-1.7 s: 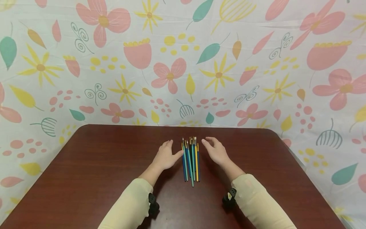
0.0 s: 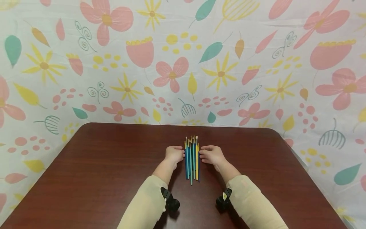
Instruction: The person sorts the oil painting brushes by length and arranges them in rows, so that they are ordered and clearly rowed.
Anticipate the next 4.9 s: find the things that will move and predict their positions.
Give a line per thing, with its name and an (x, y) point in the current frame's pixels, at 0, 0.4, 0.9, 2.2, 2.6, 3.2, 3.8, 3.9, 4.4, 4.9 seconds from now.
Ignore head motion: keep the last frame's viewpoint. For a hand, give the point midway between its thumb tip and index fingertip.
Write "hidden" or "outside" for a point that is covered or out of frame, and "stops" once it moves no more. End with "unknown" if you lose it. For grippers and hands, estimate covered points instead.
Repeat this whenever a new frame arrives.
short dark blue paintbrush: (186, 160) (186, 161) (185, 162) (172, 155) (168, 152) (159, 145) (151, 142) (150, 142) (148, 141) (147, 140)
left hand: (189, 150) (190, 150) (193, 153) (176, 144) (172, 142) (163, 139) (157, 137) (156, 137) stops

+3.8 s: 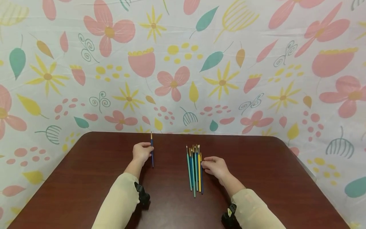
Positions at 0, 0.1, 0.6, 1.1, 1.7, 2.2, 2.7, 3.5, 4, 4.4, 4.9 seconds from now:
left hand: (158, 145) (157, 146) (155, 145) (155, 145) (154, 144) (154, 144) (154, 144) (163, 145) (174, 150) (180, 154) (187, 158)

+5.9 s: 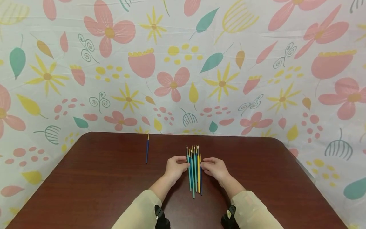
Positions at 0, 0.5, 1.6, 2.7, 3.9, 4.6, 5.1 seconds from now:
long teal paintbrush: (189, 169) (190, 169) (189, 170) (180, 167) (159, 166) (152, 171) (146, 176)
left hand: (194, 161) (193, 160) (195, 163) (186, 157) (162, 151) (155, 154) (152, 158)

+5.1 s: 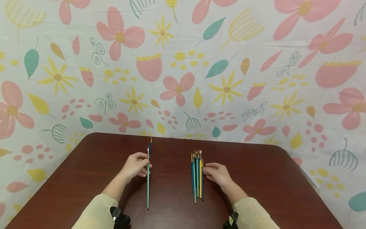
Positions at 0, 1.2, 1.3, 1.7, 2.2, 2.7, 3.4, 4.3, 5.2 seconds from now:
long teal paintbrush: (148, 178) (145, 188) (144, 189) (143, 187) (144, 187) (142, 192) (143, 192) (143, 191) (149, 183)
left hand: (154, 160) (153, 168) (154, 169) (151, 167) (153, 168) (153, 170) (153, 171) (151, 169) (157, 159)

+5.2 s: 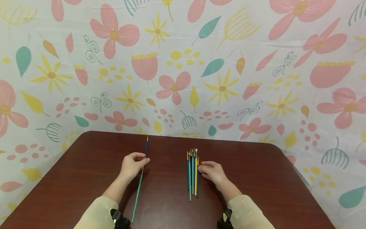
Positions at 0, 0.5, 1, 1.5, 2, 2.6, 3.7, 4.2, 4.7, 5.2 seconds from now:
blue paintbrush with gold tip: (188, 171) (188, 171) (188, 171) (188, 171) (188, 171) (188, 171) (187, 173) (187, 172) (181, 168) (177, 167)
left hand: (153, 158) (164, 155) (176, 156) (184, 156) (190, 155) (191, 155) (196, 159) (193, 157) (187, 154) (182, 152)

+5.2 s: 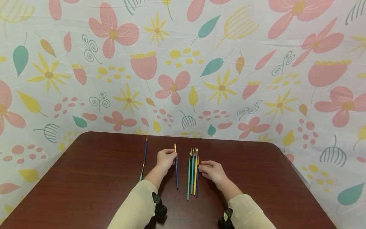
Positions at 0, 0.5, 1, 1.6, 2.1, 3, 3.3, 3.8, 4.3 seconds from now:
blue paintbrush with gold tip: (177, 167) (172, 164) (164, 160) (154, 153) (146, 150) stops
left hand: (181, 152) (176, 150) (168, 147) (158, 142) (151, 141) stops

